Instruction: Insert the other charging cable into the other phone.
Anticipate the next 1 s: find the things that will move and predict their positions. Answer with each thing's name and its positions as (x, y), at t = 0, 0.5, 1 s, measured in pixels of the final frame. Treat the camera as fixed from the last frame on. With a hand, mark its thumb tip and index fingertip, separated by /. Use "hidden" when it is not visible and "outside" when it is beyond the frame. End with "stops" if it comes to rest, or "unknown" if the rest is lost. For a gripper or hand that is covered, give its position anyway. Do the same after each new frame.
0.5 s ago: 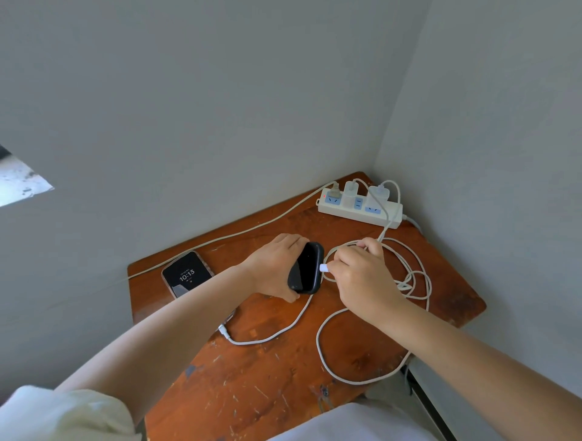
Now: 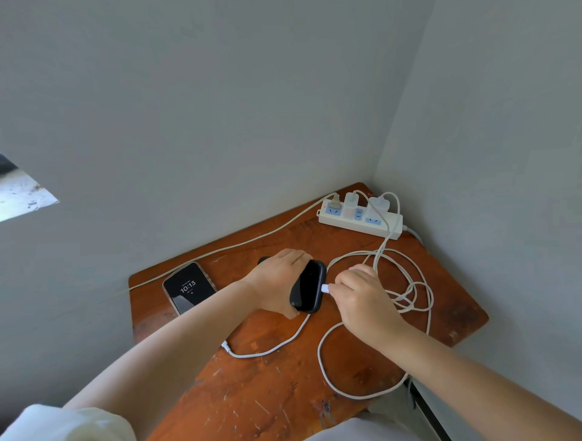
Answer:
black smartphone in dark case: (298, 283) (281, 280) (264, 275)
long looped white charging cable: (393, 297) (379, 295) (369, 302)
left hand: (302, 310)/(312, 258) (279, 304)/(309, 263) (268, 290)/(291, 275)
right hand: (335, 307)/(332, 296) (322, 334)/(319, 316) (314, 368)/(323, 335)

